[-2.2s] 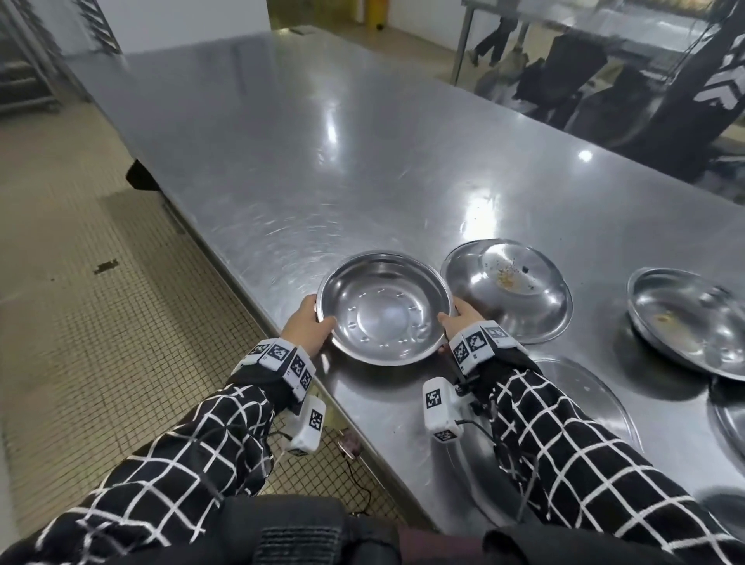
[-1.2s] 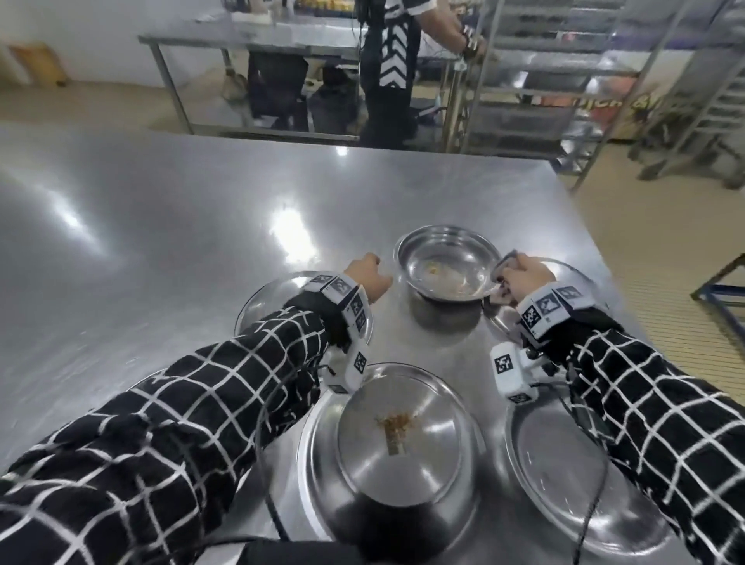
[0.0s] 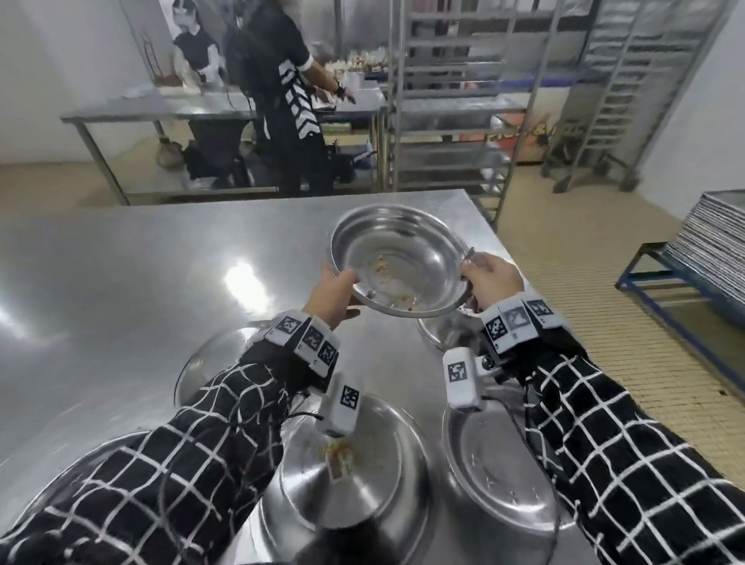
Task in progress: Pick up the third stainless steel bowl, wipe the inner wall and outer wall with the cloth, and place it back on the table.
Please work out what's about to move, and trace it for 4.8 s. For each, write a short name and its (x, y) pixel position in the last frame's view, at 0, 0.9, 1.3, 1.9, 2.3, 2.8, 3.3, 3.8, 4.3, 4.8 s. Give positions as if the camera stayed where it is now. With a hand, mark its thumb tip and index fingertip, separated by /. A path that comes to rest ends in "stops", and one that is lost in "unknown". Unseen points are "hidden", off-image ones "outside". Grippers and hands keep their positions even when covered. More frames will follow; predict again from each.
stainless steel bowl: (402, 261) outside outside outside outside outside outside outside outside outside
small grey-pink cloth: (469, 259) outside outside outside outside outside outside outside outside outside
left hand: (356, 277)/(351, 262) outside outside outside outside outside outside outside outside outside
right hand: (466, 266)/(465, 267) outside outside outside outside outside outside outside outside outside

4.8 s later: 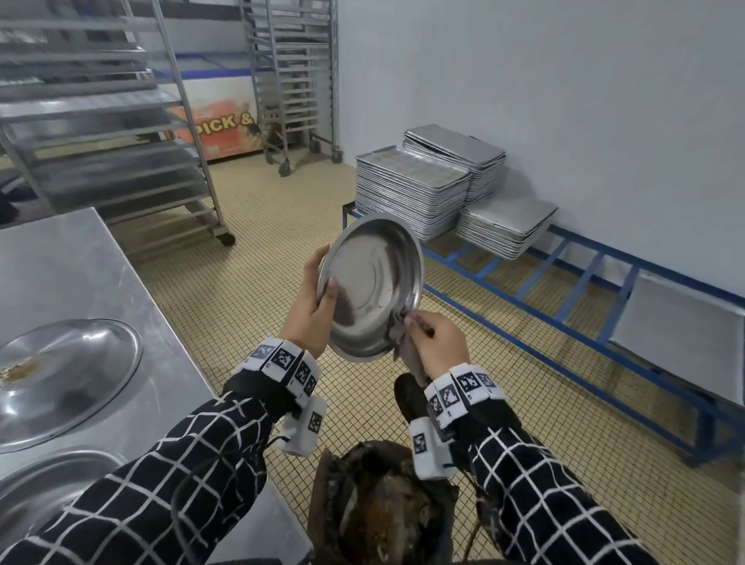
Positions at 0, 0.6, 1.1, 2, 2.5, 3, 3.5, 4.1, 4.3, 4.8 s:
stainless steel bowl: (370, 287) (368, 298) (366, 316) (363, 304) (351, 323) (382, 318) (388, 331) (387, 318) (379, 286) (346, 293)
small grey-pink cloth: (405, 338) (365, 340) (401, 315) (441, 314) (342, 353) (367, 359) (431, 311) (449, 304) (433, 347) (405, 316)
left hand: (337, 275)/(333, 246) (328, 272)/(329, 253) (321, 287)/(314, 271) (337, 338)/(324, 312) (308, 311)/(310, 301) (342, 302)/(333, 284) (352, 301)/(343, 299) (356, 313)/(337, 294) (364, 320)/(350, 297) (309, 293)/(292, 277)
right hand: (409, 317)/(405, 315) (355, 361)/(351, 328) (390, 336)/(399, 302) (427, 314)/(432, 319) (336, 357)/(333, 342) (364, 374)/(352, 354) (415, 339)/(418, 304) (439, 305)/(438, 304) (435, 298)/(436, 296) (404, 314)/(394, 304)

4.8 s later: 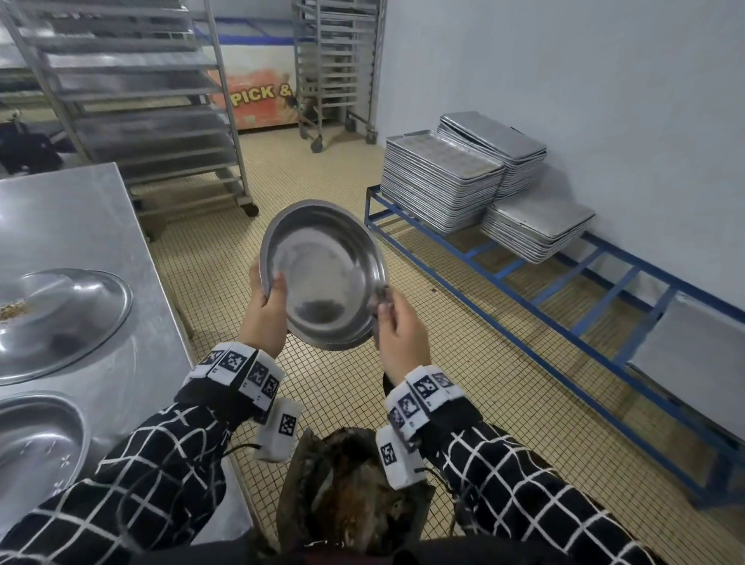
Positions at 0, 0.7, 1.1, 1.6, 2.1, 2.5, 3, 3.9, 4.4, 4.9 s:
stainless steel bowl: (324, 275) (346, 284) (349, 301) (354, 335) (336, 283) (315, 280) (328, 286) (350, 320) (355, 295) (333, 301)
small grey-pink cloth: (383, 308) (327, 331) (407, 283) (421, 301) (423, 292) (408, 307) (312, 334) (396, 286) (432, 293) (400, 301)
left hand: (280, 270)/(269, 251) (296, 263)/(301, 246) (297, 273)/(307, 269) (307, 299)/(315, 299) (306, 314)/(296, 289) (265, 287)/(265, 273) (270, 269)/(280, 255) (302, 285)/(317, 287) (319, 299)/(306, 279) (288, 285)/(293, 272)
right hand: (381, 305)/(374, 293) (316, 357)/(312, 331) (384, 313)/(397, 276) (413, 304)/(412, 301) (409, 288)/(408, 290) (418, 296)/(416, 287) (292, 364)/(291, 336) (389, 312)/(401, 269) (418, 295)/(422, 295) (390, 308)/(386, 301)

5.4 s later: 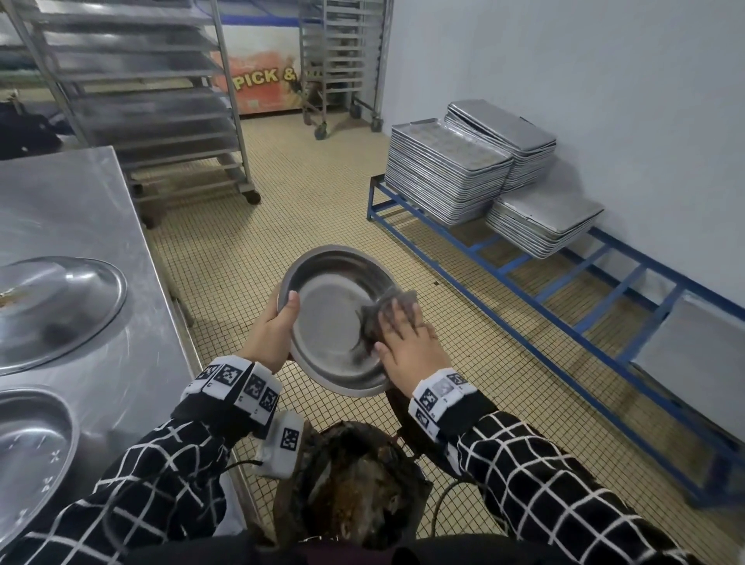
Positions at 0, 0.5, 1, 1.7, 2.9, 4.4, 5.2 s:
stainless steel bowl: (342, 320) (360, 331) (364, 316) (356, 307) (319, 314) (347, 307) (353, 297)
small grey-pink cloth: (388, 312) (403, 308) (422, 315) (418, 320) (393, 317) (418, 301) (410, 321)
left hand: (297, 288)/(310, 280) (310, 292)/(323, 291) (315, 296)/(320, 285) (300, 302)/(292, 282) (254, 306)/(283, 316) (271, 274)/(305, 291) (290, 287)/(316, 297)
right hand: (378, 343)/(382, 310) (410, 308)/(416, 311) (433, 312)/(433, 321) (428, 313)/(429, 321) (401, 311)/(403, 319) (428, 295)/(432, 300) (415, 319)/(418, 323)

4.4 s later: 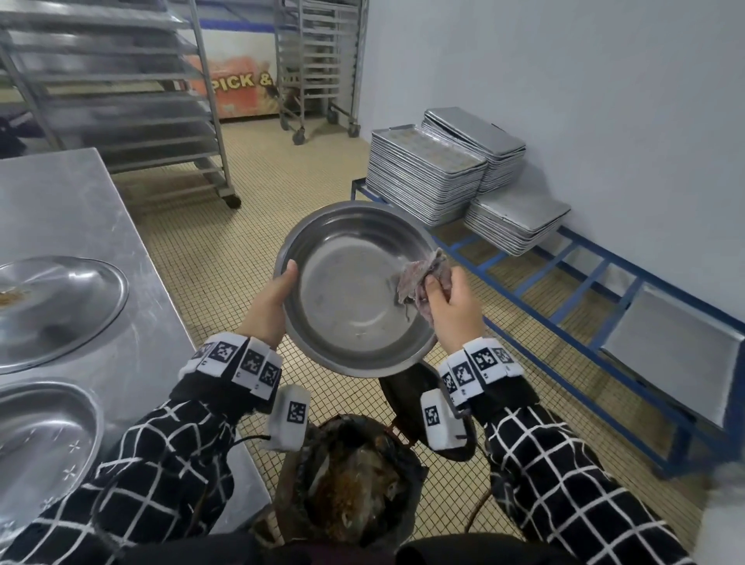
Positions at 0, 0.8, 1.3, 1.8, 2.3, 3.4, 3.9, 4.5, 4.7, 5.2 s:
stainless steel bowl: (360, 289) (363, 281) (356, 280) (362, 275) (377, 335) (378, 293) (382, 305) (363, 330) (366, 338) (386, 343)
small grey-pink cloth: (421, 283) (414, 303) (395, 335) (356, 324) hidden (417, 274) (390, 275) (421, 346) (431, 344) (398, 280)
left hand: (292, 259)/(323, 275) (307, 272)/(329, 283) (313, 276)/(308, 261) (316, 264)/(311, 256) (349, 290)/(352, 302) (324, 259)/(340, 270) (332, 271)/(348, 280) (329, 292)/(335, 311) (337, 299)/(341, 319) (364, 289)/(367, 312)
right hand: (431, 277)/(434, 283) (418, 300)/(420, 305) (399, 332)/(402, 340) (363, 347)/(365, 322) (411, 299)/(405, 306) (417, 287)/(430, 253) (391, 286)/(409, 249) (429, 323)/(428, 337) (441, 315)/(436, 332) (388, 310)/(385, 285)

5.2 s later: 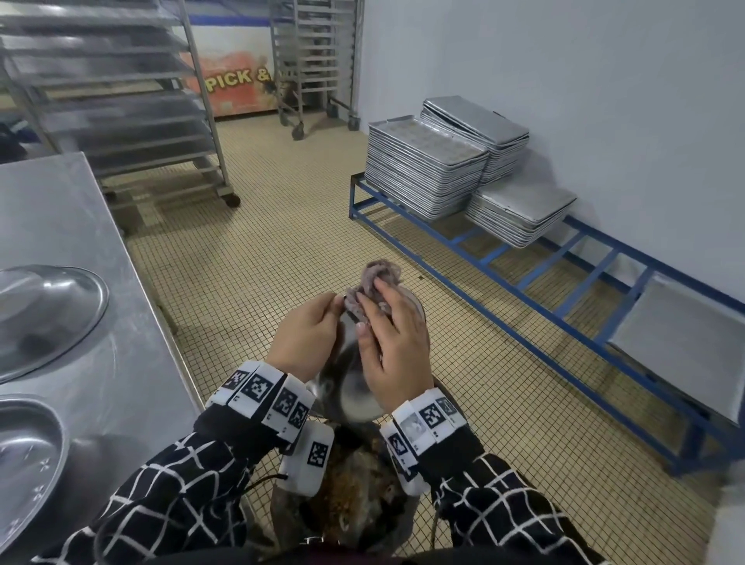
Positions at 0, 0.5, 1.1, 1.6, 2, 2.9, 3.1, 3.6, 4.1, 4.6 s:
stainless steel bowl: (363, 353) (351, 342) (370, 345) (361, 363) (359, 340) (369, 343) (371, 362) (368, 349) (361, 341) (365, 338)
small grey-pink cloth: (374, 285) (376, 278) (443, 301) (388, 291) (414, 287) (408, 297) (407, 299) (368, 300) (394, 290) (445, 317)
left hand: (339, 296)/(343, 320) (330, 284)/(330, 310) (320, 307)/(332, 314) (336, 306)/(348, 321) (320, 283)/(335, 300) (315, 306)/(326, 311) (341, 316)/(350, 327) (335, 289)/(350, 308) (335, 284)/(348, 307) (311, 283)/(327, 301)
right hand: (363, 319)/(361, 291) (363, 307)/(373, 271) (433, 300)/(428, 291) (389, 308)/(388, 292) (411, 298)/(412, 276) (439, 304)/(427, 306) (404, 299)/(399, 302) (362, 322)/(365, 295) (377, 312)/(392, 278) (445, 315)/(433, 315)

